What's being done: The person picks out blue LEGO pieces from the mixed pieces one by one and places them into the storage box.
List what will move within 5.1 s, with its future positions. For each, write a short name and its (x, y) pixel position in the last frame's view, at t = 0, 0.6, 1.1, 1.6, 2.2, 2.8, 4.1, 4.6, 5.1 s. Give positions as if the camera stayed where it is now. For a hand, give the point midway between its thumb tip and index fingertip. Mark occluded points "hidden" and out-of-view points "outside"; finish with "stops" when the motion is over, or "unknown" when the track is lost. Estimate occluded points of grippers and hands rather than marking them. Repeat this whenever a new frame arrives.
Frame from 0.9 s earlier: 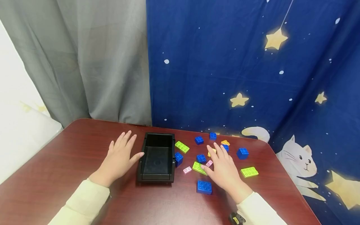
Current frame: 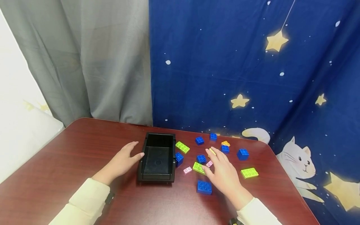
right hand: (202, 159) (202, 161) (202, 163) (201, 165) (201, 169) (201, 173) (199, 187) stops

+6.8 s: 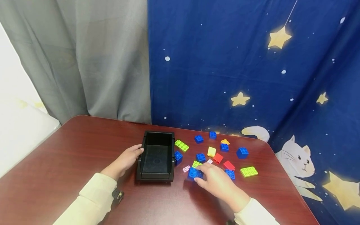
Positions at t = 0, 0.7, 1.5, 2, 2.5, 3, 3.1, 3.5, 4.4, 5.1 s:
long blue LEGO brick: (196, 174) (175, 164) (155, 164) (151, 163) (150, 164) (147, 165) (147, 165) (147, 166) stops
right hand: (192, 176) (172, 166) (151, 165) (147, 165) (146, 164) (145, 165) (145, 165) (145, 168) stops

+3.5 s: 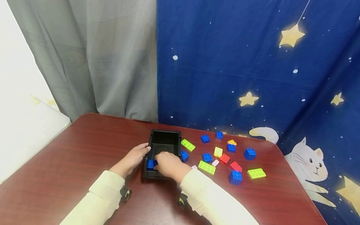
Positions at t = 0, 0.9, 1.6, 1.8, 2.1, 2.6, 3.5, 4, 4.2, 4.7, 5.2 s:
right hand: (151, 166) (152, 168) (151, 169) (151, 169) (151, 169) (151, 170) (150, 161) (151, 154) (155, 154) (167, 155) (179, 156)

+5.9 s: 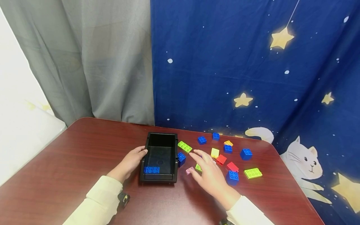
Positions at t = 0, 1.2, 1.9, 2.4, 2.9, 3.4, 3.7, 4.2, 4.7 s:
right hand: (186, 163) (209, 165) (217, 168) (221, 171) (224, 176) (228, 178) stops

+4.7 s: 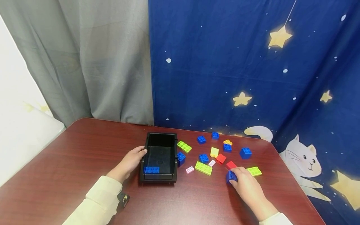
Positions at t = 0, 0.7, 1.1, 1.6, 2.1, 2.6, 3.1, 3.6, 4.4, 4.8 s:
square blue LEGO brick: (232, 178) (231, 177) (230, 176) (226, 175) (216, 169) (203, 163) (186, 162) (175, 160) (164, 157) (160, 157)
right hand: (228, 178) (227, 180) (226, 180) (222, 177) (213, 170) (201, 165) (183, 165) (172, 162) (160, 157) (155, 157)

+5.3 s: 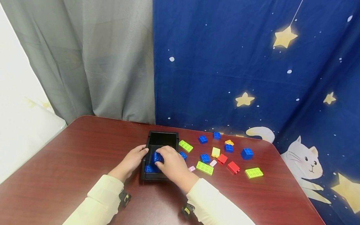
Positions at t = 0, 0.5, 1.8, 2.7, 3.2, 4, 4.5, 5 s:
square blue LEGO brick: (159, 157) (156, 159) (151, 159) stops
right hand: (152, 158) (149, 159) (146, 160) (150, 157) (166, 149) (180, 151) (179, 155) (177, 157)

